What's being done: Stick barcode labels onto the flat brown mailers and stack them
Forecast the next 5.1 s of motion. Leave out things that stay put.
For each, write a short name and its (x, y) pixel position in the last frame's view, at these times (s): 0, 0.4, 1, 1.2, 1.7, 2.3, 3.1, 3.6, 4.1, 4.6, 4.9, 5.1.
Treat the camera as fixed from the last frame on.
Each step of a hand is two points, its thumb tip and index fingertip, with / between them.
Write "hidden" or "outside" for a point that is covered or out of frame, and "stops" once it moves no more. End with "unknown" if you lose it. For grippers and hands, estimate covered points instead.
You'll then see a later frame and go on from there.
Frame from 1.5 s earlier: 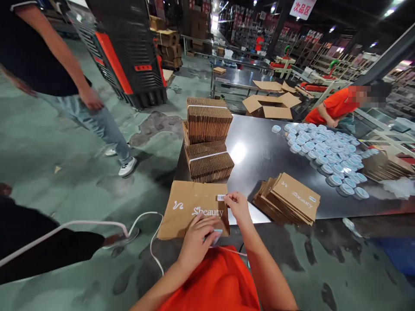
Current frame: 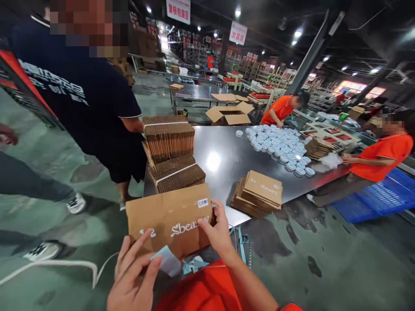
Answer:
flat brown printed mailer: (171, 225) (263, 183) (261, 186) (261, 186) (261, 186) (261, 186) (261, 186) hidden hidden hidden hidden hidden
flat brown printed mailer: hidden (167, 230) (167, 230) (167, 230) (167, 230) (166, 231) (171, 229) (263, 182) (261, 186) stops
pale blue label backing strip: (166, 260) (177, 255) (179, 249) (180, 256) (183, 249) (182, 250) (155, 254) (171, 251) (178, 248) (178, 253) stops
small white barcode label: (203, 203) (277, 183) (273, 186) (273, 186) (273, 186) (273, 186) (273, 186) hidden hidden hidden hidden hidden
small white barcode label: hidden hidden (178, 245) (181, 246) (193, 208) (191, 210) (195, 208) (276, 183) (273, 186) stops
small white barcode label: hidden hidden hidden hidden hidden hidden hidden hidden (176, 244) (194, 209) stops
left hand: (158, 256)/(160, 257) (178, 250)/(183, 248) (180, 247)/(181, 251) (181, 249)/(175, 267) (183, 245)/(184, 254) (183, 247)/(184, 254) (152, 243)/(152, 252) (173, 249)/(174, 249) (179, 246)/(181, 247) stops
right hand: (200, 218)/(208, 200) (272, 184)/(280, 183) (183, 244)/(183, 246) (186, 240)/(187, 245) (196, 204)/(198, 210) (194, 207)/(196, 211) (196, 220)/(198, 209) (274, 183)/(280, 183) (179, 245)/(178, 245) (198, 205)/(199, 210) stops

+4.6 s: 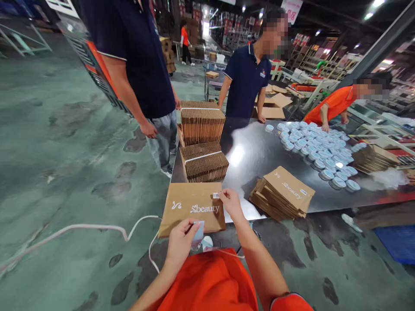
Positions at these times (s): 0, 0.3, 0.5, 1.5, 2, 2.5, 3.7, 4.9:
flat brown printed mailer: (193, 207) (193, 207) (193, 207) (193, 208) (296, 186) (291, 188) (291, 188) hidden
pale blue label backing strip: (198, 231) (197, 230) (197, 230) (185, 227) (194, 226) (201, 226) hidden (184, 222)
small white barcode label: (217, 195) (215, 195) (215, 195) (216, 197) (315, 191) (308, 194) (308, 194) hidden
small white barcode label: hidden hidden hidden hidden hidden (202, 223) (217, 194) hidden
left hand: (201, 223)/(200, 226) (200, 222)/(199, 225) (200, 222)/(199, 226) (186, 217)/(185, 220) (201, 225)/(200, 221) (205, 224)/(200, 216) unknown
right hand: (220, 193)/(221, 197) (219, 192)/(219, 197) (219, 193)/(217, 196) (213, 210)/(216, 195) (308, 192)/(315, 193) (205, 222)/(203, 223) (212, 194)/(218, 196) unknown

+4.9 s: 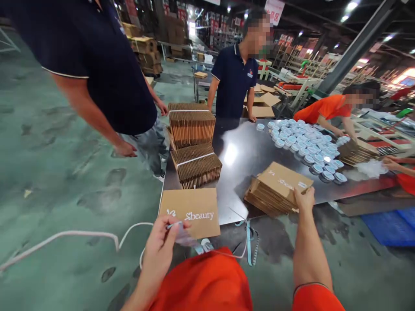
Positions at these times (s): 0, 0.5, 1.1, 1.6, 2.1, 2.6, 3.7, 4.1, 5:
pale blue label backing strip: (177, 229) (185, 228) (186, 228) (189, 231) (183, 238) (191, 234) (191, 230) (191, 233) (178, 232)
small white barcode label: hidden hidden hidden hidden (185, 229) (191, 228) (211, 202) (209, 204) (214, 196)
left hand: (180, 222)/(177, 224) (187, 224)/(190, 222) (191, 227)/(190, 219) (191, 233)/(194, 223) (185, 230)/(189, 225) (192, 230)/(189, 244) (193, 222)/(190, 234) (193, 224)/(192, 234) (176, 225)/(177, 227)

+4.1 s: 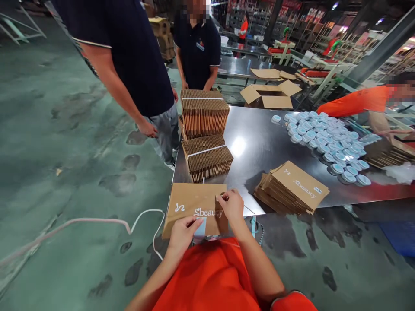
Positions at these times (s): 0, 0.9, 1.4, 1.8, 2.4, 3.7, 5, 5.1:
flat brown printed mailer: (196, 210) (201, 205) (307, 184) (303, 184) (303, 184) (303, 184) hidden hidden
flat brown printed mailer: hidden hidden (198, 207) (198, 207) (198, 207) (198, 207) (310, 178) (306, 184)
pale blue label backing strip: (200, 226) (188, 225) (194, 228) (197, 229) (201, 231) (200, 225) stops
small white barcode label: (219, 198) (225, 191) (325, 193) (322, 189) (322, 189) (322, 189) hidden hidden
small white barcode label: hidden hidden hidden hidden (201, 227) (218, 195) (331, 188) (325, 191)
left hand: (203, 218)/(201, 228) (186, 218)/(187, 219) (202, 227)/(199, 222) unknown
right hand: (220, 195)/(223, 201) (219, 206)/(228, 191) (314, 197)/(324, 195) (225, 211)/(223, 206) (208, 223)/(206, 225) (221, 193)/(222, 197) (320, 191)/(332, 192) (318, 192)/(330, 192)

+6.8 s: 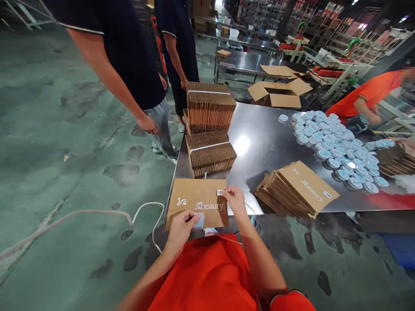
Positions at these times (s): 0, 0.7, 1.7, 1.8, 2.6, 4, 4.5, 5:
flat brown printed mailer: (198, 204) (198, 204) (301, 177) (309, 180) (285, 184) (293, 175) (315, 184) (315, 184)
pale blue label backing strip: (198, 221) (199, 222) (185, 222) (188, 223) (196, 227) (203, 225) (209, 223) (206, 230)
small white barcode label: (220, 193) (220, 194) (324, 187) (336, 193) (291, 200) (316, 184) (337, 193) (337, 193)
small white barcode label: hidden hidden hidden hidden (197, 222) (205, 218) (210, 215) (221, 203)
left hand: (201, 214)/(197, 220) (201, 218)/(197, 222) (188, 217)/(184, 212) (193, 218)/(188, 214) (202, 223)/(199, 226) (207, 220)/(207, 223) (210, 217)/(212, 222) (207, 221)/(205, 231)
right hand: (224, 190)/(226, 198) (219, 191)/(227, 195) (307, 192)/(313, 192) (321, 193)/(330, 195) (288, 201)/(295, 207) (314, 189)/(314, 188) (249, 199)/(246, 197) (225, 201)/(223, 204)

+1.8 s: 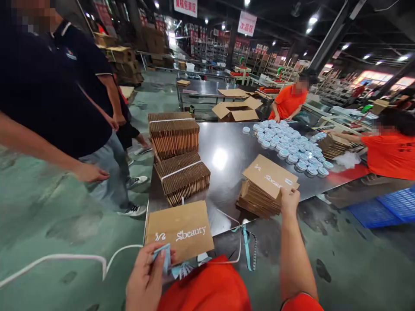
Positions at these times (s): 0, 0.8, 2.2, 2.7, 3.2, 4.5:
flat brown printed mailer: (270, 177) (255, 186) (258, 176) (270, 180) stops
pale blue label backing strip: (162, 257) (172, 257) (181, 253) (186, 248) (186, 257) (181, 253)
small white barcode label: (289, 182) (261, 199) (274, 179) (285, 183) stops
small white barcode label: hidden (172, 251) (182, 244) (185, 239) (196, 223) (199, 216)
left hand: (166, 249)/(162, 246) (177, 250)/(176, 255) (185, 245)/(186, 249) (187, 241)/(190, 246) (185, 247)/(186, 258) (182, 244)/(184, 250)
right hand: (281, 185)/(288, 185) (261, 200)/(268, 204) (276, 184)/(276, 182) (222, 210)/(220, 208) (200, 219)/(200, 223) (203, 211)/(207, 210)

